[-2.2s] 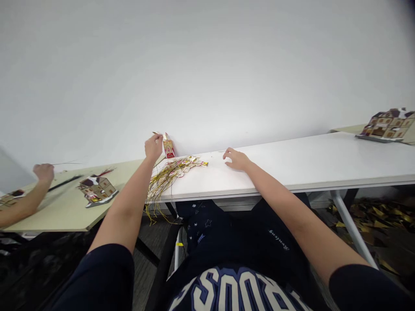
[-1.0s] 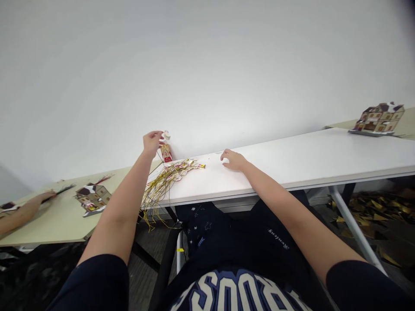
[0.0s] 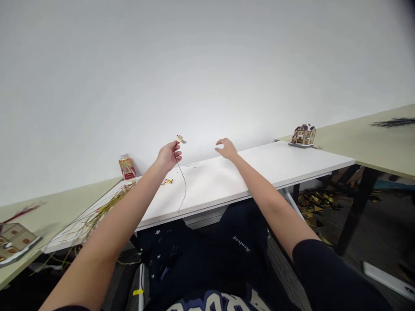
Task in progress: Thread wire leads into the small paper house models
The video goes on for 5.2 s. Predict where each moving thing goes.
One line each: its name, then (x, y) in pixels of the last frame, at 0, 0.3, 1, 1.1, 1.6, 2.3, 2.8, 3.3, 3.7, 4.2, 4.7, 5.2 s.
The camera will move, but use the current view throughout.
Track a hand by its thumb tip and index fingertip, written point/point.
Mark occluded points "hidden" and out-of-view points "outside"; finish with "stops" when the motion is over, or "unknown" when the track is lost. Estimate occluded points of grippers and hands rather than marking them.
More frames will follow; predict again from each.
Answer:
paper house model with snowy brown roof: (303, 136) (303, 136) (303, 135) (302, 135) (299, 136) (249, 132) (200, 159) (191, 168) (193, 167) (196, 167) (197, 166) (193, 160)
small striped awning piece with wire leads: (181, 139) (188, 150) (195, 157) (195, 158) (197, 159) (203, 154) (204, 157) (172, 149) (173, 141) (154, 146) (158, 149) (174, 153)
left hand: (177, 143)/(178, 143) (185, 152)/(185, 152) (194, 158)/(193, 159) (194, 159)/(193, 160) (197, 160)/(196, 160) (202, 156)/(201, 156) (201, 155)/(202, 155) (168, 150)/(171, 150) (168, 142)/(170, 143) (153, 146)/(156, 144) (158, 150)/(161, 149) (172, 156)/(175, 154)
right hand: (217, 148)/(217, 146) (274, 134)/(280, 128) (298, 141)/(319, 132) unknown

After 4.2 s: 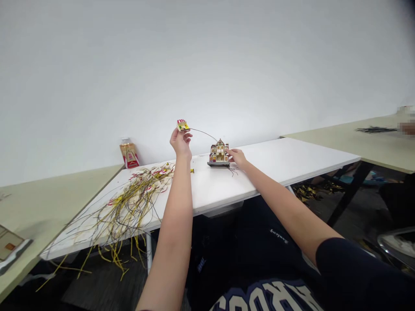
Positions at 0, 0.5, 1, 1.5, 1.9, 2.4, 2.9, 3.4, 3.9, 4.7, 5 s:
paper house model with snowy brown roof: (220, 155) (221, 154) (218, 147) (217, 146) (219, 152) (218, 156) (219, 156) (219, 156) (219, 156) stops
small striped awning piece with wire leads: (183, 126) (187, 131) (200, 138) (215, 150) (221, 154) (219, 155) (219, 156) (220, 155) (219, 156) (216, 161) (216, 161)
left hand: (183, 126)/(185, 125) (188, 131)/(188, 131) (200, 140)/(200, 139) (211, 147)/(212, 148) (214, 155)/(211, 144) (215, 156)/(212, 147) (219, 158)/(212, 152) (220, 156)/(215, 155) (218, 158)/(207, 147) stops
right hand: (225, 148)/(226, 153) (227, 149)/(228, 154) (225, 144)/(226, 145) (224, 143)/(223, 146) (225, 147)/(225, 151) (225, 149)/(225, 156) (226, 149)/(226, 157) (226, 149)/(227, 157) (225, 149)/(226, 157) (218, 157)/(220, 152) (218, 157)/(220, 151)

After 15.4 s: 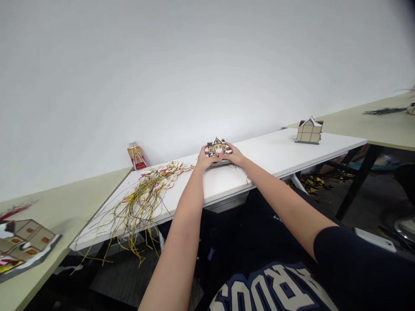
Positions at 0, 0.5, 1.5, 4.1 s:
right hand: (220, 157)/(222, 143) (220, 156)/(221, 144) (219, 153)/(222, 140) (232, 174)/(228, 155)

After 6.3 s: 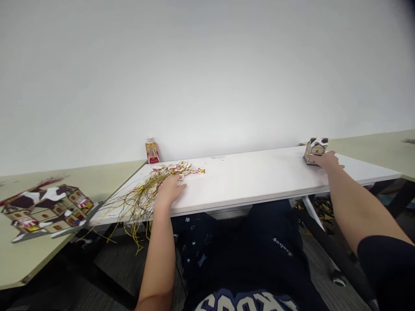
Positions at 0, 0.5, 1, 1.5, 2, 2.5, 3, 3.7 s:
paper house model with snowy brown roof: (316, 151) (312, 151) (252, 156) (230, 160) stops
small striped awning piece with wire leads: (201, 170) (202, 171) (211, 140) (230, 153) (254, 159) (263, 166) stops
left hand: (184, 184)/(183, 178) (200, 173)/(199, 168) (210, 146)/(204, 138) (227, 156)/(225, 148) (220, 158)/(223, 150) (223, 162)/(226, 163) (227, 161)/(229, 160) (225, 161)/(224, 161)
right hand: (305, 148)/(325, 148) (304, 154)/(321, 153) (251, 161)/(259, 155) (231, 151)/(230, 151) (252, 156)/(252, 159) (264, 165)/(266, 165) (228, 153)/(225, 151) (231, 154)/(229, 159)

